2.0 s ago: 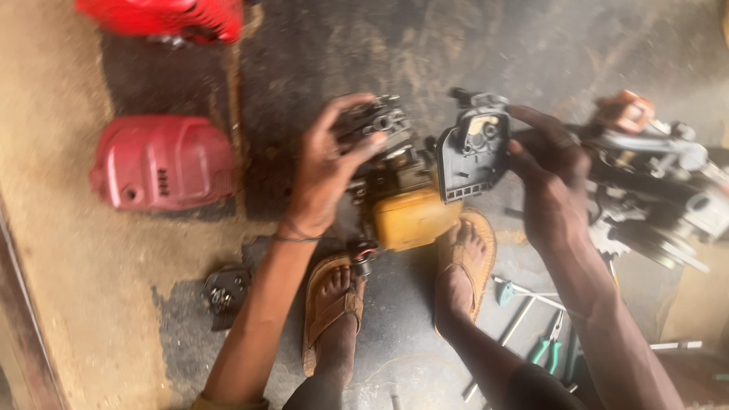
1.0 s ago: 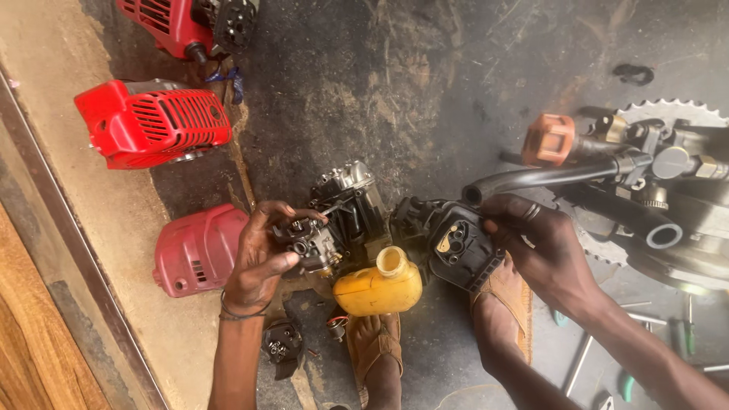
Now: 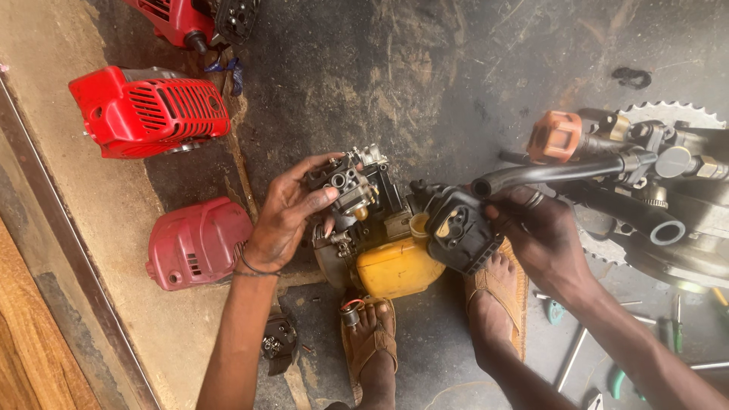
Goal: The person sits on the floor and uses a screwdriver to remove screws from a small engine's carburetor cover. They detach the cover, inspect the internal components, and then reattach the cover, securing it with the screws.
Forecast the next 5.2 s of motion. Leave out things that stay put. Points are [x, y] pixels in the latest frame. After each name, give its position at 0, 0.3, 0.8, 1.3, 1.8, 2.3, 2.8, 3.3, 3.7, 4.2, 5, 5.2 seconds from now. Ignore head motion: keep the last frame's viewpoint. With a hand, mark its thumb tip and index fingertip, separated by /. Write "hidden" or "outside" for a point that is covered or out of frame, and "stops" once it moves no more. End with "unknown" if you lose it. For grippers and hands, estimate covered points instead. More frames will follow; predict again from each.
small metal carburetor: [345, 188] [345, 192] [344, 193] [343, 195] [338, 209] [319, 226] [331, 194] [323, 214] [259, 197] [329, 211] [335, 211] [311, 213]
black plastic carburetor cover: [459, 228] [470, 224] [475, 233] [479, 236] [473, 214] [453, 176] hidden hidden hidden hidden hidden hidden
small engine with yellow fuel tank: [382, 230] [382, 230] [382, 230] [382, 230] [382, 230] [382, 230] [382, 225] [389, 222] [396, 215] [376, 232] [361, 249] [344, 257]
left hand: [334, 193]/[342, 156] [337, 198]/[342, 165] [329, 202]/[320, 155] [370, 215]/[333, 156] [363, 235]/[325, 176] [342, 249]/[293, 197] [340, 207]/[281, 178] [339, 207]/[332, 188] [349, 198]/[351, 183] [348, 208]/[339, 189] [314, 213]/[305, 179] [310, 223]/[293, 188]
right hand: [491, 220]/[485, 208] [501, 213]/[494, 200] [505, 224]/[492, 203] [511, 224]/[499, 203] [503, 211]/[491, 185] [481, 183]/[478, 154] [338, 241]/[320, 190] [321, 225]/[297, 195] [270, 199]/[236, 190] [333, 217]/[307, 198] [340, 224]/[317, 175] [342, 227]/[327, 181]

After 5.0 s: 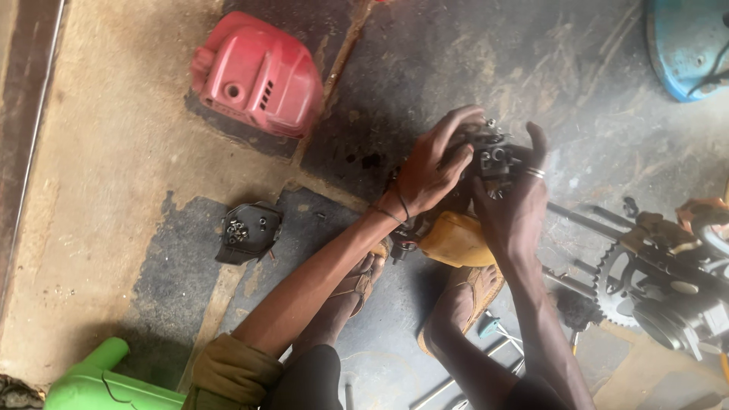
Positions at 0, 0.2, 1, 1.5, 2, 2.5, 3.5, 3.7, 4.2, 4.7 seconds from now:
small metal carburetor: [493, 158] [489, 146] [436, 136] [473, 159] [489, 198] [490, 196] hidden hidden hidden hidden
black plastic carburetor cover: hidden hidden [508, 200] [588, 192] [553, 214] [510, 233] [495, 216] [494, 214] [492, 224] [502, 255]
small engine with yellow fuel tank: [461, 200] [466, 199] [446, 186] [466, 201] [480, 220] [484, 220] [484, 224] [484, 224] [481, 228] [470, 232]
left hand: [471, 147]/[477, 112] [484, 153]/[486, 114] [451, 162]/[445, 99] [466, 202]/[480, 132] [474, 232]/[502, 170] [464, 217]/[472, 198] [471, 223]/[475, 197] [476, 219]/[477, 193] [478, 232]/[477, 203] [480, 277]/[484, 245]
right hand: [473, 171]/[533, 124] [485, 174]/[543, 136] [516, 202]/[531, 187] [616, 205]/[631, 186] [571, 223]/[575, 200] [531, 239]/[547, 217] [509, 226]/[525, 211] [506, 226]/[531, 208] [537, 212]/[539, 200] [518, 218]/[519, 212]

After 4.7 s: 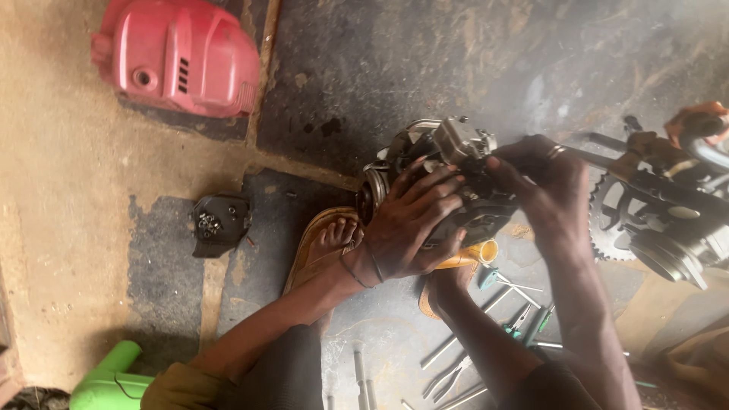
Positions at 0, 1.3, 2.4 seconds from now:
black plastic carburetor cover: [478, 207] [481, 203] [448, 169]
left hand: [458, 234]/[458, 199] [459, 234]/[462, 207] [440, 193]/[431, 135]
right hand: [491, 165]/[493, 157] [505, 153]/[493, 154] [449, 218]/[469, 176]

